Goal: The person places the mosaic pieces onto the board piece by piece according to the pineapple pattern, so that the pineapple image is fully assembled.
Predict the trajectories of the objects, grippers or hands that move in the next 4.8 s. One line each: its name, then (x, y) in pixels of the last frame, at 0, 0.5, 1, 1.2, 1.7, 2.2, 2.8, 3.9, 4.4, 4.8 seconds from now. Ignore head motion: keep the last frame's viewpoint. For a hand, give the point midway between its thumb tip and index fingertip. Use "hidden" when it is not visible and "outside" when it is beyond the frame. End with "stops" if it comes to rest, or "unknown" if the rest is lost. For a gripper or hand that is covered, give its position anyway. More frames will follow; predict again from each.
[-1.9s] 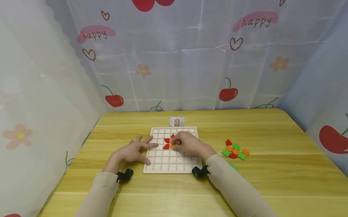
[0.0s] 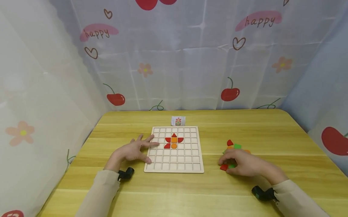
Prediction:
red quarter-circle mosaic piece: (224, 167) (218, 163) (216, 163) (212, 161) (199, 156) (184, 148) (181, 146) stops
right hand: (224, 169) (218, 164) (217, 165) (212, 163) (200, 158) (185, 150) (182, 147) (187, 147) (206, 150) (224, 150)

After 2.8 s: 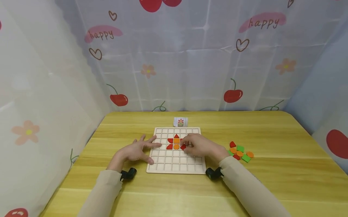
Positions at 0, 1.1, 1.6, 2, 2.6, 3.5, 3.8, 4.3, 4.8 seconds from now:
right hand: (185, 148) (190, 148) (209, 151) (227, 151) (250, 150) (252, 154) (250, 157) (250, 160) (246, 155)

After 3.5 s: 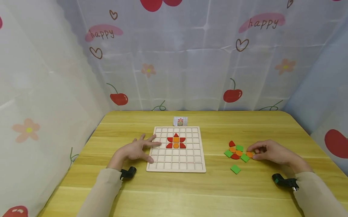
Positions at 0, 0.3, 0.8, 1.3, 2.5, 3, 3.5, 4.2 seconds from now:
orange round mosaic piece: (250, 154) (246, 159) (247, 159) (244, 154) (183, 144) (170, 147) (168, 152) (169, 152)
right hand: (251, 154) (250, 156) (249, 159) (245, 154) (184, 145) (172, 150) stops

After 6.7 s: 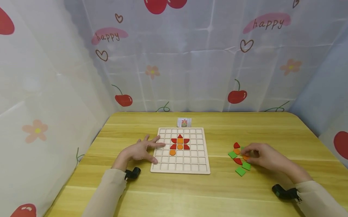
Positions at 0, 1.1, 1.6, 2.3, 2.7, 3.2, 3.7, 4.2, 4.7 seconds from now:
orange round mosaic piece: (245, 157) (243, 154) (226, 148) (197, 147) (183, 148) (179, 151) stops
right hand: (245, 157) (245, 154) (228, 149) (199, 149) (185, 150) (182, 152) stops

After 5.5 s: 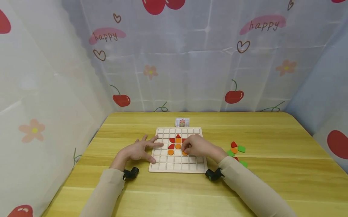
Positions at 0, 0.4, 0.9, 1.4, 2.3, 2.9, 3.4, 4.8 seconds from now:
green square mosaic piece: (244, 164) (244, 164) (244, 164) (244, 164) (245, 165) (245, 166) (244, 164) (186, 148)
right hand: (186, 152) (194, 152) (214, 153) (234, 158) (247, 165) (247, 165) (247, 163) (190, 148)

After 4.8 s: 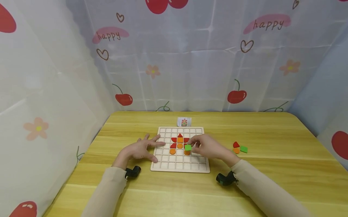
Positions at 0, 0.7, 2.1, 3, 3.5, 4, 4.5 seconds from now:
green square mosaic piece: (188, 148) (180, 151) stops
green square mosaic piece: (240, 170) (240, 170) (240, 170) (240, 170) (240, 171) (236, 164) (222, 157)
right hand: (192, 148) (184, 151) (207, 151) (238, 165) (243, 170) (240, 164) (226, 157)

